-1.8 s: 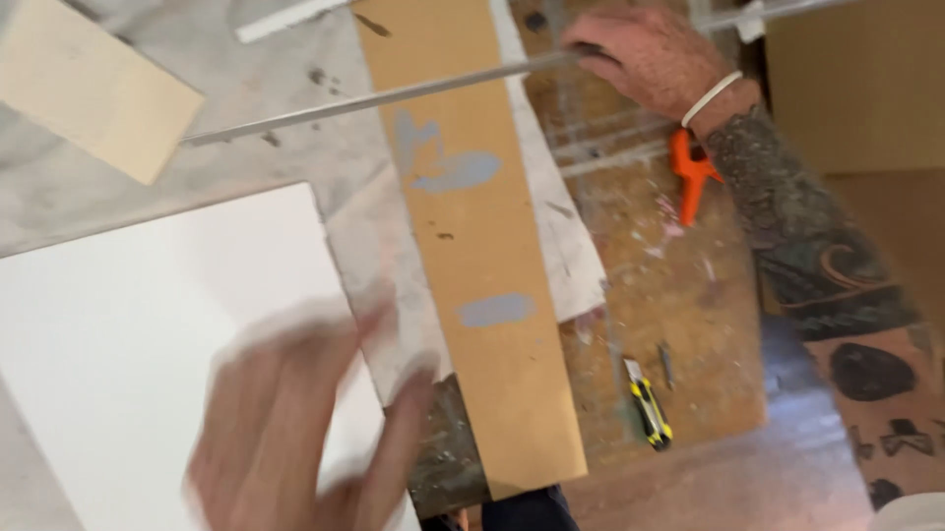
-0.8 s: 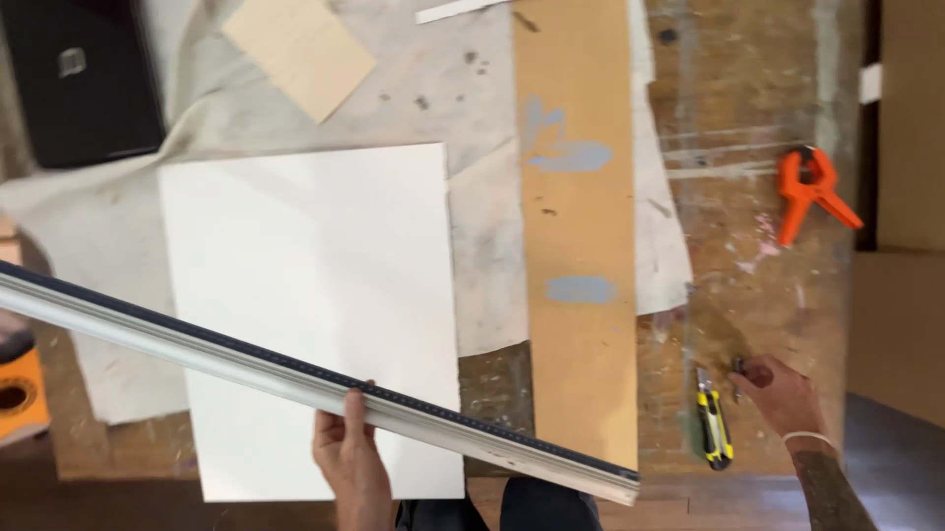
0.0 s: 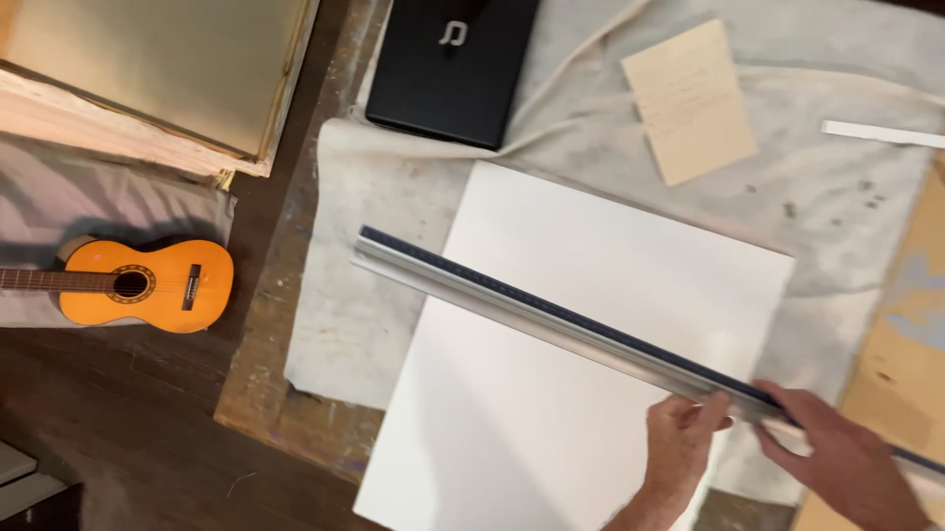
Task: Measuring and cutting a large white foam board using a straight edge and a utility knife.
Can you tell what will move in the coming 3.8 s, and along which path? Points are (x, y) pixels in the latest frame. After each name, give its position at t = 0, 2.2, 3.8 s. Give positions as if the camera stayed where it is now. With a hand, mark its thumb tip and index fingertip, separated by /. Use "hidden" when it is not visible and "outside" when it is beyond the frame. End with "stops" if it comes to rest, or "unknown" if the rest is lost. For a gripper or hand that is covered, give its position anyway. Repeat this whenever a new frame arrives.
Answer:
long metal ruler with dark blue scale: (650, 361) (676, 233) (662, 223)
left hand: (727, 396)/(715, 423) (488, 176)/(480, 165) (494, 182)/(486, 175)
right hand: (762, 442)/(761, 384) (792, 310)/(803, 275) (768, 284)/(794, 257)

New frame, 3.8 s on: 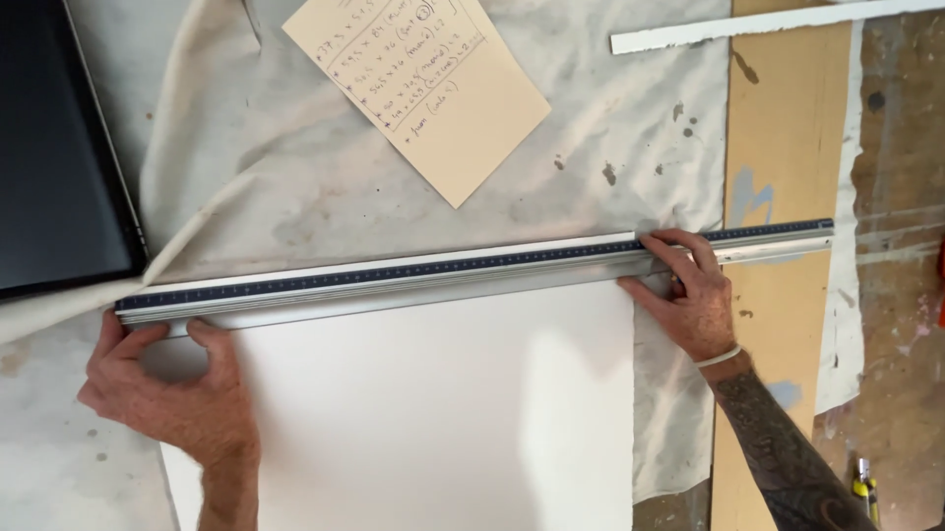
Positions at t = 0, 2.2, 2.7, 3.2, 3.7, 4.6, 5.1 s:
long metal ruler with dark blue scale: (480, 273) (466, 277) (507, 261) (538, 252) (525, 261) (511, 255) (502, 252)
blue mechanical pencil: hidden hidden hidden (663, 277) (672, 277) (678, 254) (673, 226)
left hand: (188, 333)/(160, 336) (175, 315)/(146, 319) (340, 316)/(340, 293) (530, 281)/(539, 260) (515, 284)/(528, 262) (518, 276)/(527, 253) (524, 271)/(534, 250)

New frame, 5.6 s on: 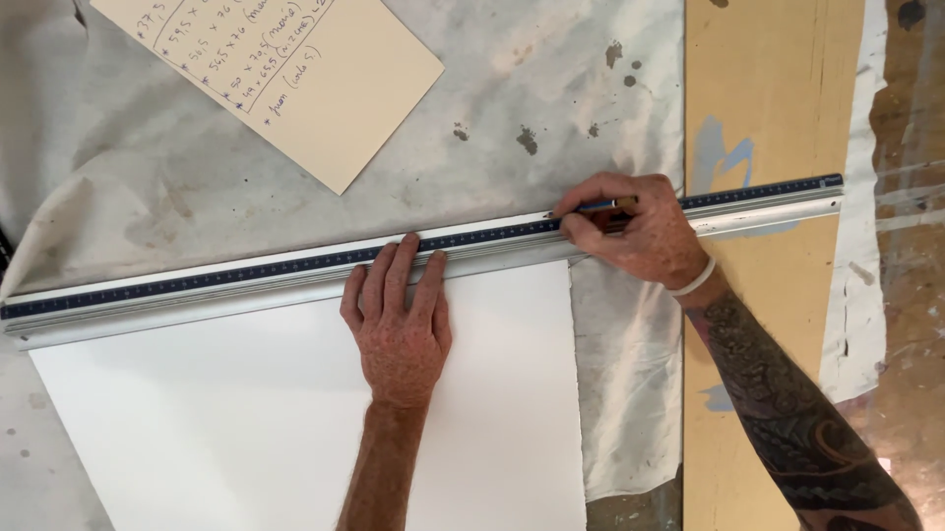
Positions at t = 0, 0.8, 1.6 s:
right hand: (567, 218)/(561, 210) (552, 213)/(550, 205) (549, 212)/(552, 206)

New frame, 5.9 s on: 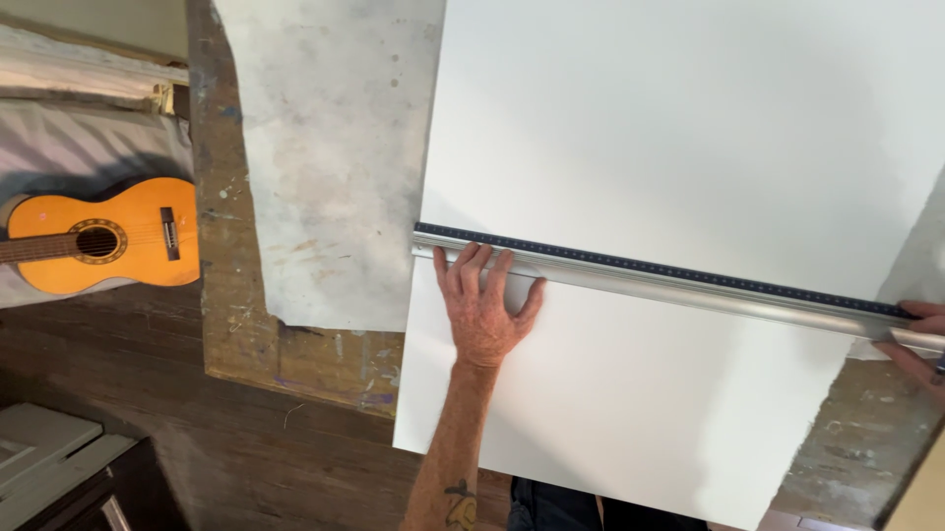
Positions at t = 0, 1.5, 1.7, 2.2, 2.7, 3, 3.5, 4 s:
long metal ruler with dark blue scale: (743, 299) (757, 293) (713, 290) (698, 289) stops
blue mechanical pencil: hidden outside outside (934, 306) stops
left hand: (542, 276)/(507, 255) (568, 281)/(530, 258) (570, 280)/(532, 258) (560, 276)/(527, 256) stops

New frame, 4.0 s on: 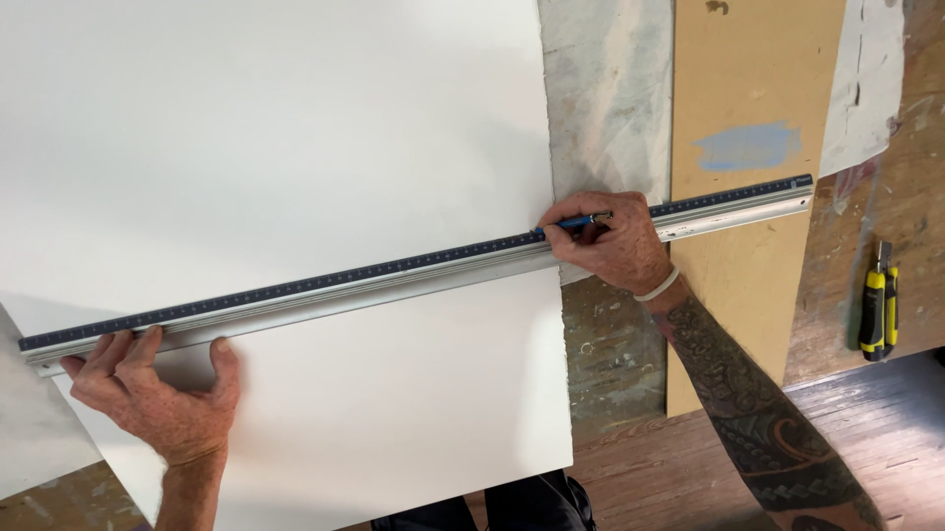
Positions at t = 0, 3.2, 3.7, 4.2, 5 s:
long metal ruler with dark blue scale: (406, 279) outside outside (419, 527) (422, 526)
left hand: (214, 340)/(155, 336) outside outside outside outside

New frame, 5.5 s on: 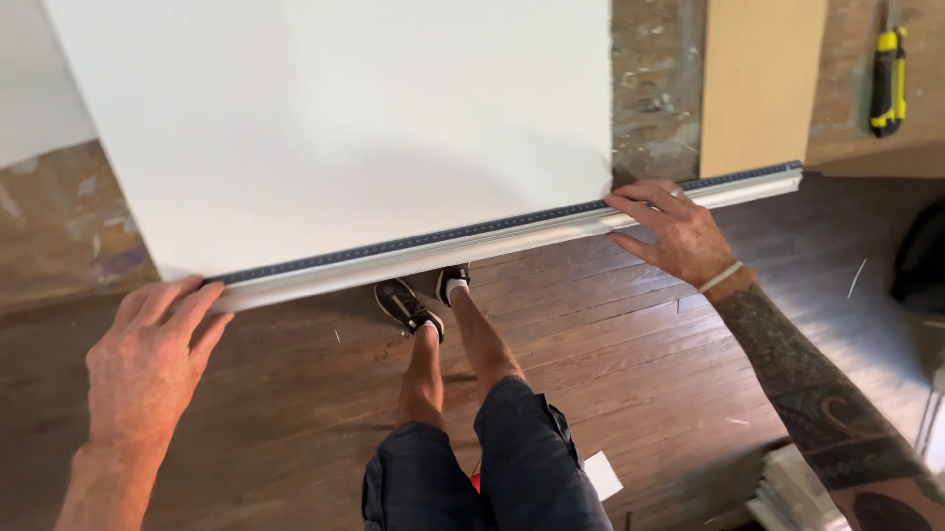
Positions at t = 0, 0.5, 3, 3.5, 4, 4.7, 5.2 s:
long metal ruler with dark blue scale: (484, 239) (492, 238) (365, 249) (384, 247) (460, 234) (460, 237) (485, 231)
left hand: (217, 303)/(213, 289) (220, 304)/(211, 287) (209, 317)/(184, 283) (209, 316)/(189, 281) (218, 306)/(187, 276) (233, 297)/(206, 269) (234, 297)/(218, 269)

